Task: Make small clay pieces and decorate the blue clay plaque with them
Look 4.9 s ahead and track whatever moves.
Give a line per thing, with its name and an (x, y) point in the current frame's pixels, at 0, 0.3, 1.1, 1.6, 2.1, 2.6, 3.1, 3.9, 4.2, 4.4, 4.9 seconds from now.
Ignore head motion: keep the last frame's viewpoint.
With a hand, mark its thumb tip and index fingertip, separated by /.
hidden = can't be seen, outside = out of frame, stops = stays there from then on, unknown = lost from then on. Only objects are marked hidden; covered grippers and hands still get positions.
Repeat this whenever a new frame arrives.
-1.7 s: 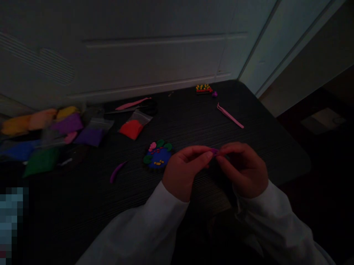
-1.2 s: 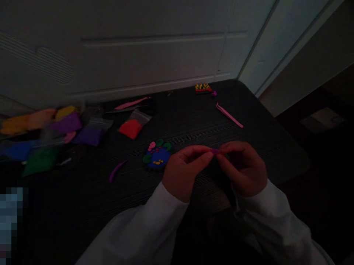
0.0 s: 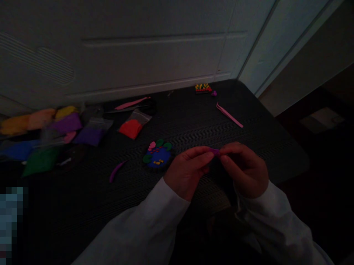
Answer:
left hand: (214, 152)/(212, 150) (214, 153)/(212, 151) (214, 155)/(213, 153) (212, 151)/(211, 151) (215, 155)/(216, 154) (215, 157)/(218, 153) (218, 157)/(219, 153) (220, 159)/(220, 154) (218, 158)/(218, 155) (218, 158)/(217, 155) (219, 160)/(218, 158)

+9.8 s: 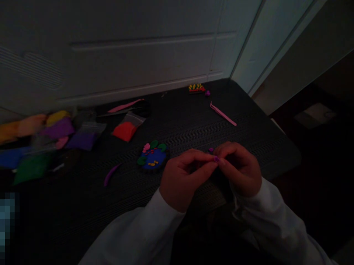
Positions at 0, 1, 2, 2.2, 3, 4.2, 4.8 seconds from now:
purple clay flower bud: (216, 159) (206, 153) (194, 149) (190, 148) (186, 142) (196, 147) (200, 149)
small purple clay petal: hidden hidden (201, 153) (201, 153) (201, 153) (206, 138) (204, 141)
left hand: (216, 166)/(217, 161) (208, 160)/(202, 155) (195, 153)/(188, 147) (193, 151)/(185, 144) (183, 143)/(184, 145) (195, 152)/(191, 146) (197, 152)/(195, 148)
right hand: (218, 162)/(219, 162) (223, 163)/(222, 157) (220, 151)/(216, 147) (217, 153)/(213, 149) (205, 152)/(198, 149) (209, 141)/(210, 138) (208, 143)/(202, 136)

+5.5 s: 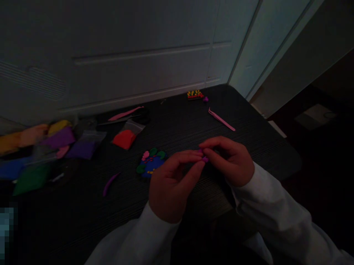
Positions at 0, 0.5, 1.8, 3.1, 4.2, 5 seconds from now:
purple clay flower bud: (204, 160) (203, 160) (198, 158) (191, 154) stops
small purple clay petal: (200, 149) (201, 154) (203, 150) (193, 152) (195, 151) hidden
left hand: (201, 166)/(203, 159) (200, 165)/(201, 159) (198, 162)/(193, 156) (193, 160)/(186, 155) stops
right hand: (206, 153)/(200, 147) (205, 156)/(200, 151) (206, 152)/(208, 146) (197, 155)/(198, 151) stops

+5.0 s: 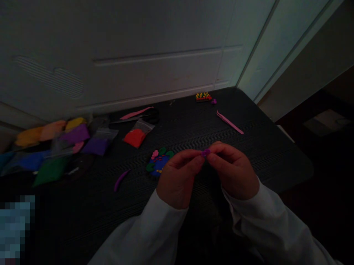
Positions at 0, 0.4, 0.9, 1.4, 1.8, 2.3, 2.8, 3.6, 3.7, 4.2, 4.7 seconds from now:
purple clay flower bud: (205, 153) (205, 153) (206, 155) (211, 160) (212, 164) (212, 166) (211, 166) (212, 167) (213, 168) (215, 168) (215, 172)
left hand: (204, 159)/(199, 153) (204, 158)/(199, 152) (205, 160)/(199, 154) (209, 167)/(204, 160) (213, 171)/(207, 162) (213, 173)/(206, 166) (211, 172)/(207, 166) (212, 174)/(206, 168) (213, 174)/(207, 168) (213, 174)/(209, 170) (214, 177)/(210, 172)
right hand: (208, 158)/(209, 153) (207, 159)/(208, 154) (210, 160)/(209, 157) (211, 164)/(213, 160) (211, 167)/(212, 163) (213, 171)/(211, 165) (213, 170)/(211, 165) (212, 172)/(212, 169) (212, 172)/(212, 169) (213, 174)/(213, 170) (214, 177)/(214, 173)

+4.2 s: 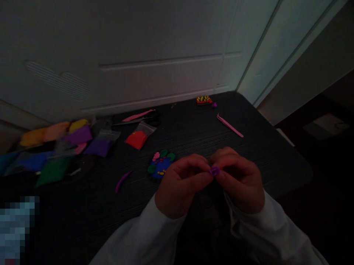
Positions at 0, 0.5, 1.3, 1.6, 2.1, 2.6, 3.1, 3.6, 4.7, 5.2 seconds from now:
purple clay flower bud: (215, 171) (216, 175) (218, 176) (218, 175) (216, 170) (216, 170) (213, 165) (211, 163) (204, 156) (200, 153)
left hand: (213, 176)/(210, 173) (214, 180)/(210, 175) (216, 181)/(211, 175) (216, 179)/(211, 174) (213, 172)/(211, 169) (214, 175)/(213, 171) (211, 170)/(209, 167) (210, 169)/(207, 163) (203, 162)/(201, 157) (199, 159)/(194, 155)
right hand: (214, 176)/(213, 172) (215, 179)/(214, 175) (218, 178)/(217, 177) (216, 177)/(216, 177) (215, 173)/(218, 172) (215, 174)/(218, 174) (214, 171)/(214, 170) (216, 170)/(213, 166) (222, 163)/(217, 160) (226, 158)/(222, 155)

